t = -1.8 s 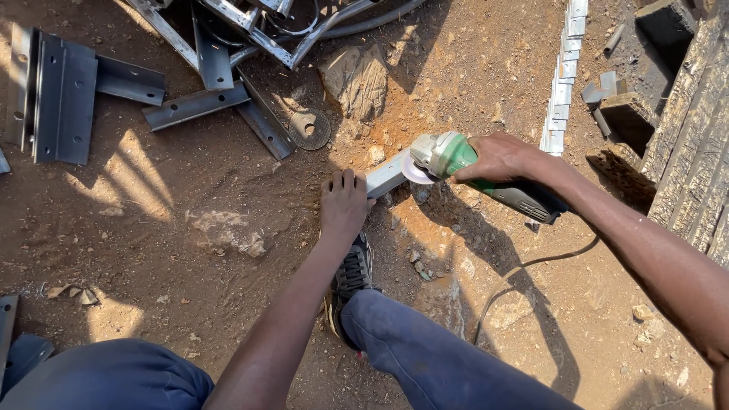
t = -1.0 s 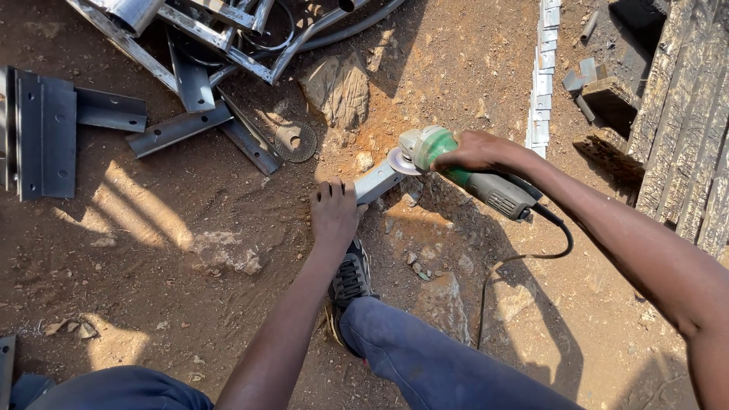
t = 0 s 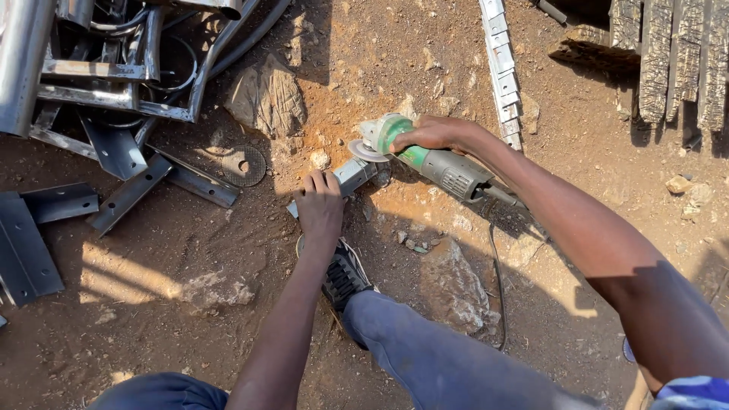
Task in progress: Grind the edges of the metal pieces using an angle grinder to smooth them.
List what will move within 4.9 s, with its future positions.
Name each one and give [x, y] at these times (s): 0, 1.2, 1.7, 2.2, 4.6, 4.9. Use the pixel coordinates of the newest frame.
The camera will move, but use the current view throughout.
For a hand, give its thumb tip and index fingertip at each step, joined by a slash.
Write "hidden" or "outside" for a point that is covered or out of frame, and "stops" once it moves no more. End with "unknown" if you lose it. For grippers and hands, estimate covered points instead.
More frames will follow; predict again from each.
green and grey angle grinder: [421, 158] [428, 222] [431, 243] [429, 236] hidden hidden
stack of steel angle brackets: [334, 187] [341, 182] [324, 174] [309, 179] hidden hidden
stack of steel angle brackets: [23, 248] [23, 248] [23, 248] [23, 248] [18, 247] [54, 251]
left hand: [335, 200]/[324, 177] [347, 202]/[327, 179] [340, 194]/[314, 198] [325, 183]/[311, 195] [38, 250]/outside [61, 257]/[46, 262]
right hand: [390, 145]/[408, 143] [410, 214]/[429, 213] [417, 229]/[428, 233] [417, 219]/[425, 225] unknown

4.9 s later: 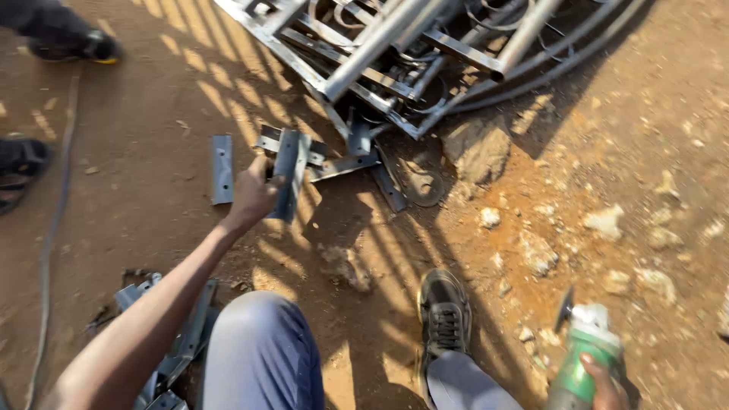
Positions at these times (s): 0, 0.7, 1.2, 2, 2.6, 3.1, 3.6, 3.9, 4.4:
green and grey angle grinder: hidden [607, 402] [606, 401] [584, 388] [594, 387] [592, 381] [596, 381] [595, 379] [578, 357]
stack of steel angle brackets: [289, 174] [552, 263] [558, 269] [553, 271] [558, 271] [563, 275] [545, 271] [538, 268] [551, 266]
left hand: [287, 180]/[279, 178] [534, 273]/[520, 252] [517, 277]/[512, 254] [488, 262]/[512, 254] [510, 279]/[504, 257] [500, 286]/[502, 270] [501, 286]/[485, 250] [492, 289]/[484, 250] [504, 275]/[501, 249]

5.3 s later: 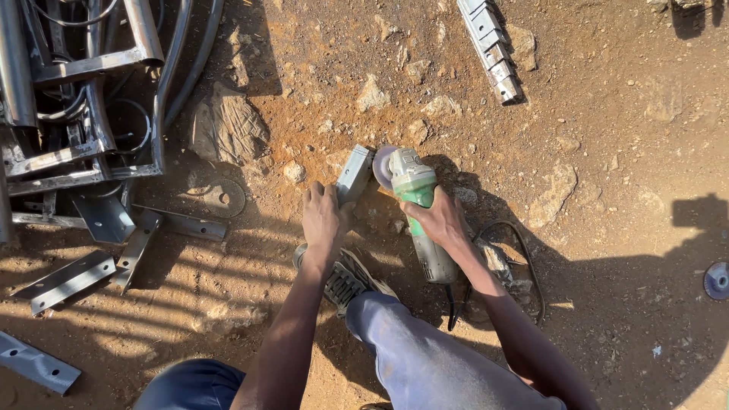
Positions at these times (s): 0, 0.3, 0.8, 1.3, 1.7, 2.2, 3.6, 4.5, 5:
green and grey angle grinder: [420, 212] [428, 201] [415, 190] [426, 170] [400, 141] [440, 158] [454, 230] [447, 245] [448, 246]
stack of steel angle brackets: [347, 186] [349, 185] [347, 184] [347, 187] [349, 189] [352, 189] [331, 195] [323, 201] [324, 198]
left hand: [352, 204]/[333, 197] [349, 203]/[333, 197] [352, 205]/[332, 196] [351, 204]/[334, 194] [336, 196]/[337, 196] [337, 194]/[340, 195] [351, 192]/[338, 209] [314, 219]/[307, 197] [323, 219]/[307, 193]
right hand: [399, 204]/[424, 203] [403, 195]/[431, 192] [399, 187]/[422, 187] [387, 175]/[416, 157] [361, 160]/[376, 127] [399, 177]/[423, 143] [426, 221]/[446, 214] [418, 233]/[438, 233] [420, 234]/[441, 235]

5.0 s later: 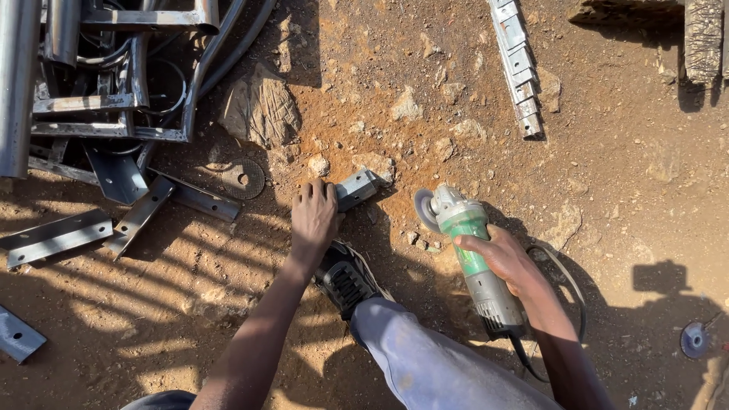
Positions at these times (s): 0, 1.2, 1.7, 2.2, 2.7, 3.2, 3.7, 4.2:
green and grey angle grinder: [474, 257] [399, 245] [416, 249] [412, 252] [408, 253] [406, 247] [415, 242] [418, 254]
left hand: [338, 216]/[328, 187] [334, 220]/[321, 199] stops
right hand: [451, 240]/[466, 246] [380, 251]/[407, 244] [393, 253]/[422, 244] [391, 260]/[421, 249] [380, 260]/[413, 251] [385, 254]/[413, 248] [393, 238]/[419, 237] [395, 255]/[424, 250]

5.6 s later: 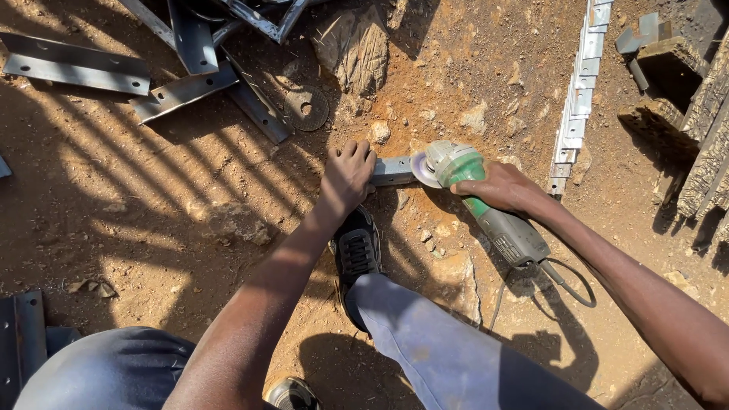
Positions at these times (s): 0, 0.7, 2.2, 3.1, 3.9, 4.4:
green and grey angle grinder: [481, 198] [487, 194] [475, 185] [476, 186] [503, 205] [479, 228]
right hand: [450, 188]/[473, 183] [458, 184]/[481, 176] [447, 187]/[480, 163] [446, 184]/[479, 166] [475, 201]/[507, 188] [457, 218]/[474, 213]

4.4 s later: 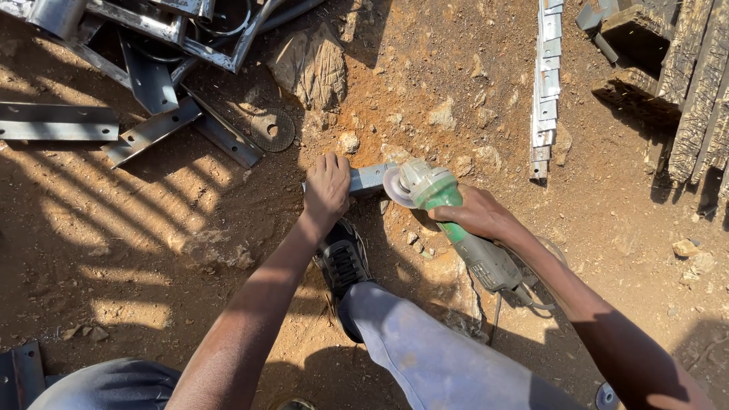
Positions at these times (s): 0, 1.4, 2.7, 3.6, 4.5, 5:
green and grey angle grinder: [453, 221] [440, 203] [448, 233] [469, 257] [445, 248] [450, 237]
stack of steel angle brackets: [354, 180] [357, 182] [358, 180] [332, 156] outside hidden
left hand: [340, 186]/[339, 171] [338, 178]/[340, 177] [348, 195]/[338, 175] [345, 171]/[321, 162] outside [158, 150]/[142, 140]
right hand: [428, 214]/[448, 207] [415, 207]/[448, 195] [424, 238]/[455, 226] [443, 238]/[452, 238] [435, 235]/[441, 235] [442, 224]/[445, 221]

